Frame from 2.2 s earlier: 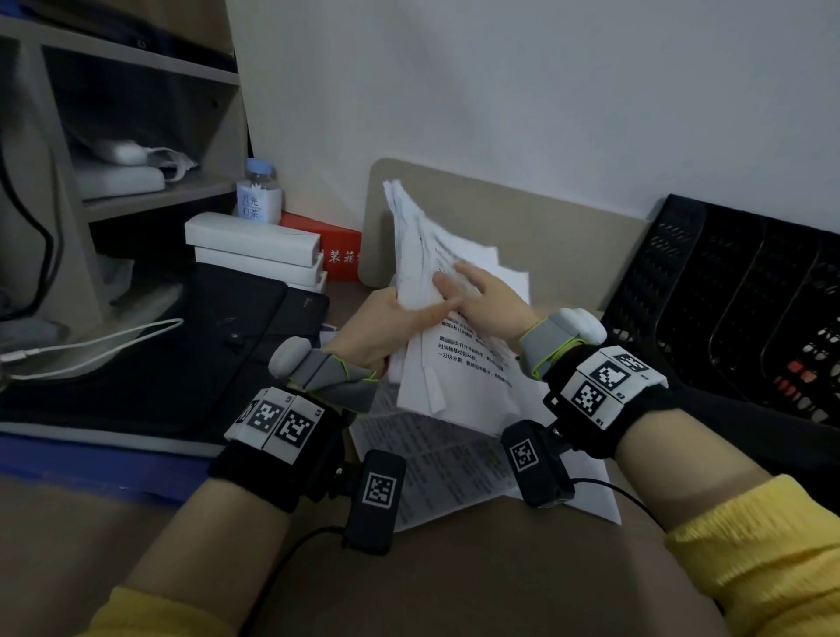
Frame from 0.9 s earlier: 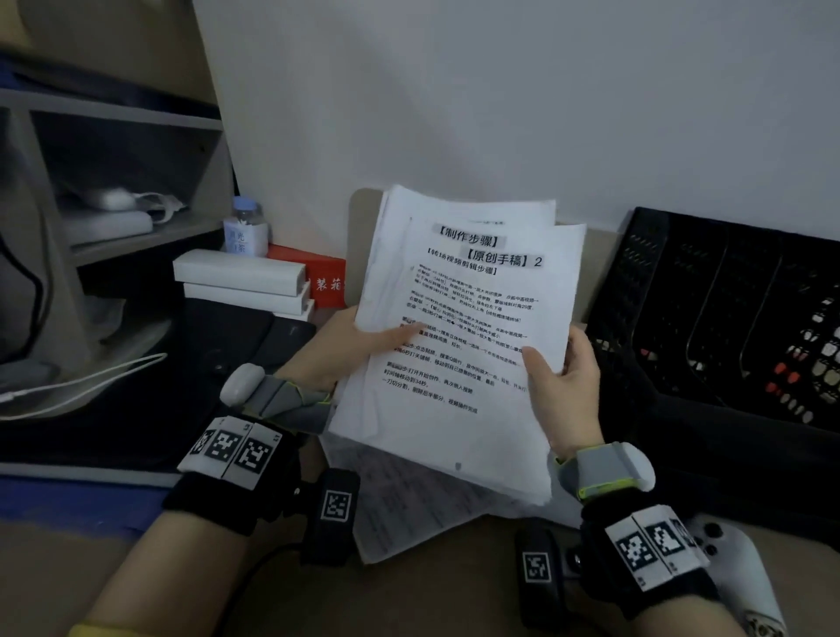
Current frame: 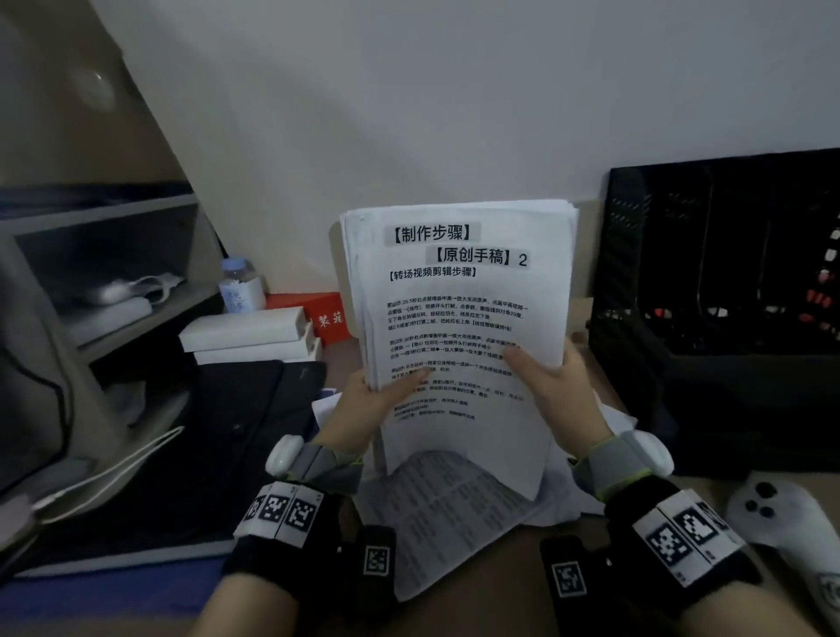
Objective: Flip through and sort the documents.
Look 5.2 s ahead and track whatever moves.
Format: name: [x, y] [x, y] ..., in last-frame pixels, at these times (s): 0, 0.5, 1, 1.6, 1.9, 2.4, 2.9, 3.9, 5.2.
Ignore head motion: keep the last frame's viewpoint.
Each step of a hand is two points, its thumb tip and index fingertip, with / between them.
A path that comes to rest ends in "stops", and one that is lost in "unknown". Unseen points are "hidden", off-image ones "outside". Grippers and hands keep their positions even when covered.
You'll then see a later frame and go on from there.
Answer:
thick stack of printed documents: [459, 335] [454, 330] [368, 297] [382, 300] [377, 298] [376, 312] [363, 317] [359, 312] [371, 304]
gray-column handout with yellow highlights: [440, 512] [440, 512] [440, 512] [440, 488] [451, 477] [544, 287] [474, 293] [448, 322] [437, 344]
left hand: [424, 373]/[427, 347] [419, 363]/[421, 347] [351, 325]/[344, 319] [362, 332]/[353, 316] [362, 332]/[355, 319] [360, 338]/[357, 331] [383, 347]/[385, 338] [378, 362]/[388, 366] [390, 366]/[397, 348]
right hand: [505, 346]/[510, 323] [502, 362]/[504, 348] [489, 397]/[507, 375] [471, 440]/[486, 430] [500, 404]/[512, 415] [604, 311]/[601, 318] [545, 306]/[539, 309] [511, 347]/[509, 332] [533, 334]/[541, 328]

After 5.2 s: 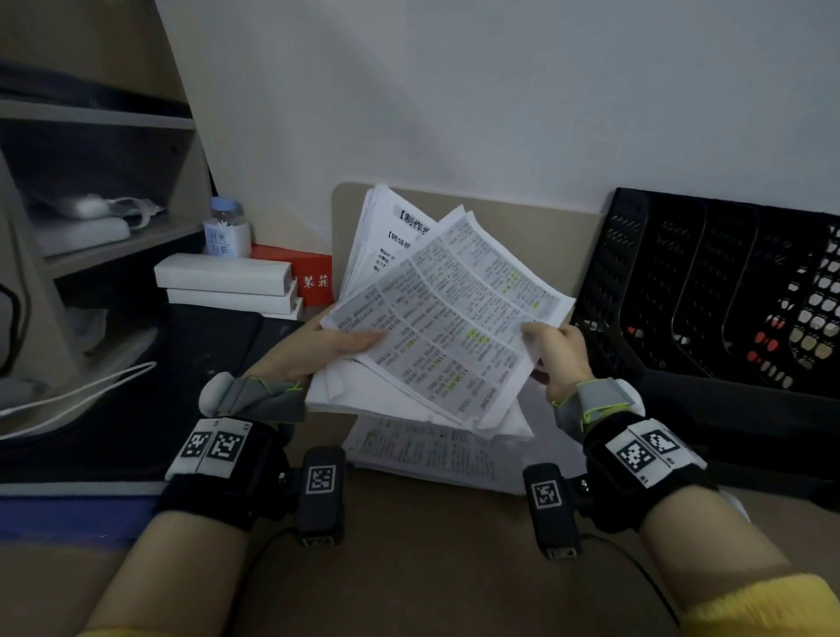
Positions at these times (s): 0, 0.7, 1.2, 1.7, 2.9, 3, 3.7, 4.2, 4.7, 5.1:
thick stack of printed documents: [381, 269] [410, 325] [434, 339] [413, 335] [397, 322] [395, 322] [392, 286] [453, 282] [450, 283] [436, 263]
gray-column handout with yellow highlights: [449, 318] [473, 331] [453, 309] [441, 295] [410, 302] [406, 302] [406, 322] [451, 324] [445, 305] [434, 282]
left hand: [393, 333]/[395, 319] [380, 336]/[393, 331] [368, 310]/[372, 296] [376, 298]/[374, 284] [373, 310]/[371, 288] [366, 305]/[361, 282] [354, 298]/[352, 271] [396, 298]/[398, 270] [399, 310]/[393, 280] [390, 271]/[378, 246]
right hand: [523, 328]/[530, 324] [597, 337]/[607, 326] [537, 334]/[532, 325] [486, 328]/[490, 314] [493, 359]/[476, 354] [490, 357]/[473, 352] [509, 340]/[516, 347] [512, 321]/[517, 306] [486, 307]/[485, 291] [504, 262]/[479, 278]

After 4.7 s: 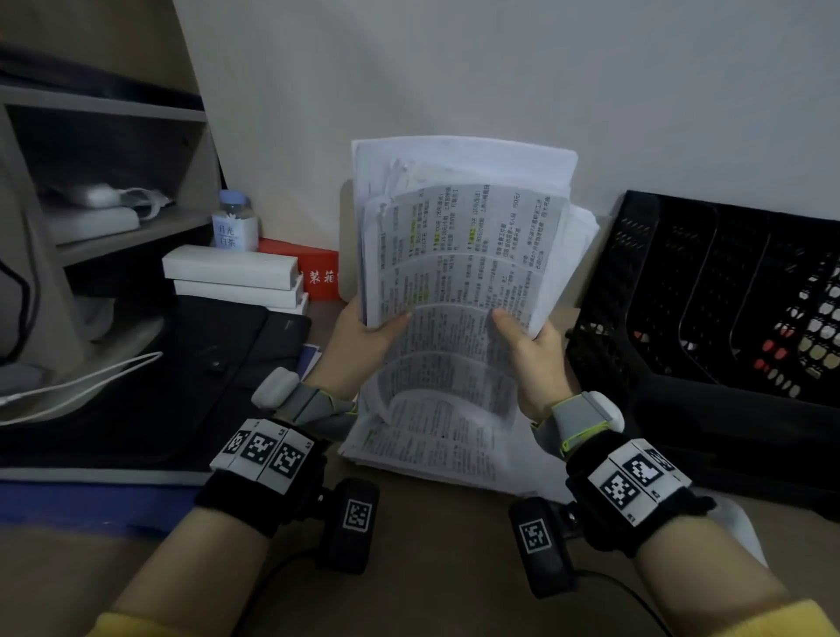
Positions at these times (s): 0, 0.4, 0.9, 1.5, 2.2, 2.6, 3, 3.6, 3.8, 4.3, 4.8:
thick stack of printed documents: [459, 282] [446, 262] [436, 298] [437, 294] [430, 300] [418, 272] [431, 266] [408, 312] [405, 322] [404, 315] [380, 262]
gray-column handout with yellow highlights: [453, 305] [443, 281] [432, 305] [434, 300] [429, 302] [418, 272] [431, 266] [411, 312] [409, 322] [408, 315] [385, 262]
handout with pink and green highlights: [440, 444] [440, 444] [440, 444] [440, 444] [440, 444] [440, 444] [440, 444] [440, 444] [456, 425] [466, 419] [471, 387]
left hand: [407, 308]/[402, 277] [400, 269]/[389, 243] [402, 322]/[395, 299] [403, 312]/[397, 299] [399, 331]/[396, 323] [386, 306]/[385, 298] [391, 296]/[399, 295] [378, 338]/[379, 338] [375, 348]/[375, 354] [376, 338]/[374, 345] [356, 301]/[352, 296]
right hand: [494, 308]/[494, 292] [514, 262]/[489, 278] [469, 318]/[463, 317] [491, 298]/[473, 315] [459, 361]/[460, 355] [466, 342]/[465, 329] [490, 332]/[486, 321] [532, 385]/[525, 380] [532, 399]/[528, 396] [519, 400]/[512, 409] [537, 380]/[534, 390]

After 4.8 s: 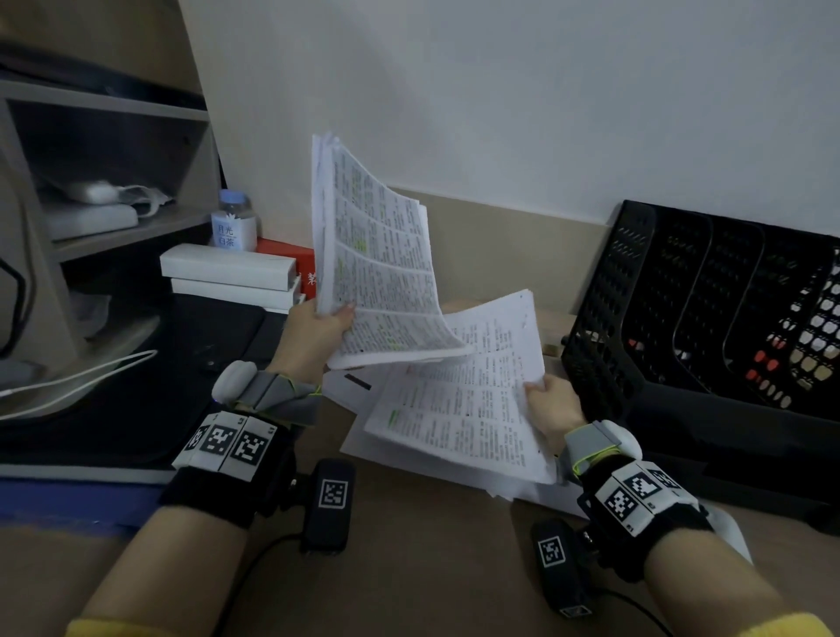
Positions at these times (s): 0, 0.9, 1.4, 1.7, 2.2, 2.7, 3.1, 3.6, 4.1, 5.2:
thick stack of printed documents: [378, 265] [368, 253] [377, 258] [376, 259] [364, 264] [381, 273] [409, 293] [442, 321] [461, 297] [459, 307]
handout with pink and green highlights: [466, 391] [425, 408] [430, 406] [433, 401] [527, 317] [522, 295] [453, 304] [446, 319] [451, 299] [457, 309]
left hand: [353, 304]/[350, 298] [346, 293]/[344, 283] [350, 295]/[341, 287] [350, 296]/[344, 287] [340, 298]/[339, 301] [358, 307]/[360, 305] [393, 325]/[399, 312] [390, 321]/[400, 328] [402, 332]/[406, 312] [424, 351]/[424, 332]
right hand: [532, 386]/[528, 395] [511, 394]/[504, 413] [499, 394]/[498, 409] [500, 409]/[497, 408] [572, 359]/[567, 352] [568, 352]/[563, 341] [520, 350]/[511, 352] [515, 349]/[511, 339] [533, 335]/[553, 300] [498, 354]/[495, 337]

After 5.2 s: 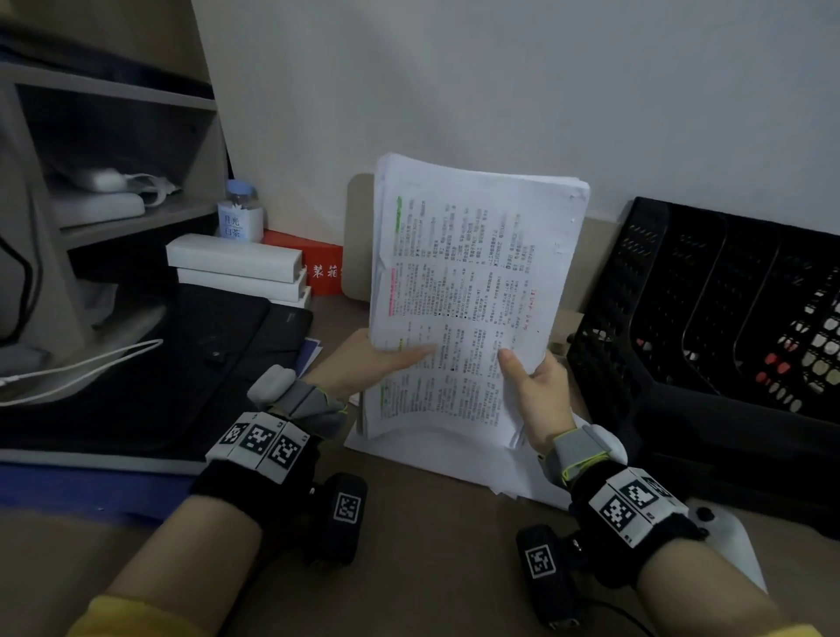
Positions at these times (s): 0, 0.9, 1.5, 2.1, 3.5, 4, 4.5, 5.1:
thick stack of printed documents: [466, 302] [377, 242] [396, 247] [392, 241] [388, 237] [388, 239] [382, 237] [352, 239]
handout with pink and green highlights: [469, 302] [382, 242] [401, 247] [397, 241] [393, 237] [393, 239] [385, 237] [359, 239]
single printed sheet with blank back: [459, 457] [459, 457] [459, 457] [422, 420] [405, 407] [428, 403] [438, 404] [472, 404]
left hand: [430, 346]/[430, 326] [345, 264]/[342, 259] [365, 269]/[362, 259] [360, 265]/[358, 257] [356, 266]/[357, 256] [356, 265]/[356, 254] [350, 264]/[351, 257] [327, 266]/[320, 266]
right hand: [504, 350]/[502, 333] [420, 481]/[430, 396] [408, 464]/[416, 399] [403, 450]/[395, 401] [386, 422]/[359, 414] [393, 424]/[379, 428] [404, 422]/[410, 417] [486, 375]/[476, 342]

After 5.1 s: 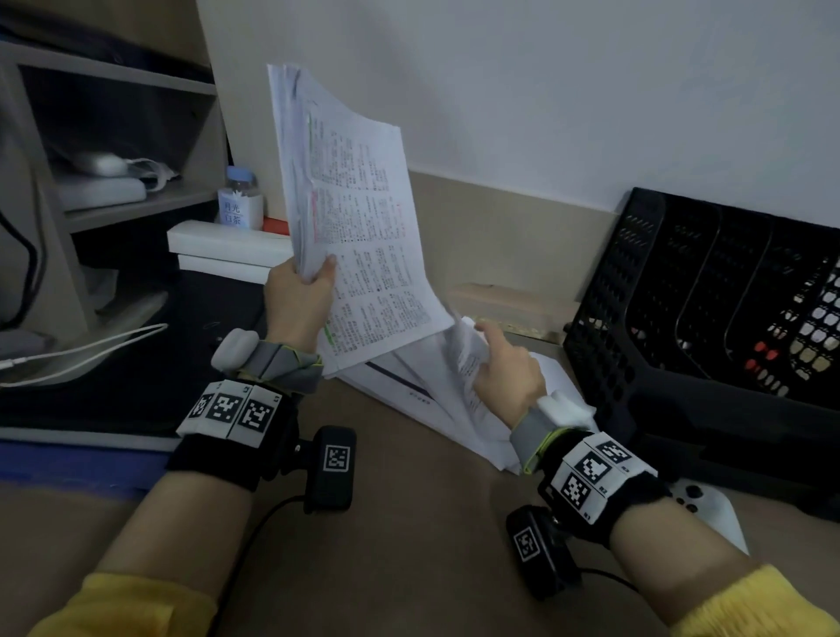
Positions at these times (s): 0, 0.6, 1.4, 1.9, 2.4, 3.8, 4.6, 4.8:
thick stack of printed documents: [357, 226] [374, 273] [338, 273] [368, 293] [363, 295] [359, 286] [412, 285] [418, 291]
handout with pink and green highlights: [364, 226] [379, 273] [342, 277] [368, 306] [367, 304] [356, 289] [406, 226] [404, 229]
single printed sheet with blank back: [479, 381] [537, 215] [420, 276] [440, 261] [445, 277] [486, 260] [447, 341] [447, 340]
left hand: [332, 252]/[324, 252] [349, 285]/[338, 284] [345, 283]/[334, 285] [365, 291]/[354, 298] [360, 300]/[348, 307] [371, 302]/[359, 311] [401, 311]/[395, 329] [373, 267]/[395, 313]
right hand: [487, 361]/[477, 329] [574, 268]/[582, 253] [488, 353]/[483, 360] [522, 336]/[516, 333] [529, 338]/[526, 317] [538, 312]/[532, 299] [525, 316]/[516, 325] [527, 316]/[523, 328]

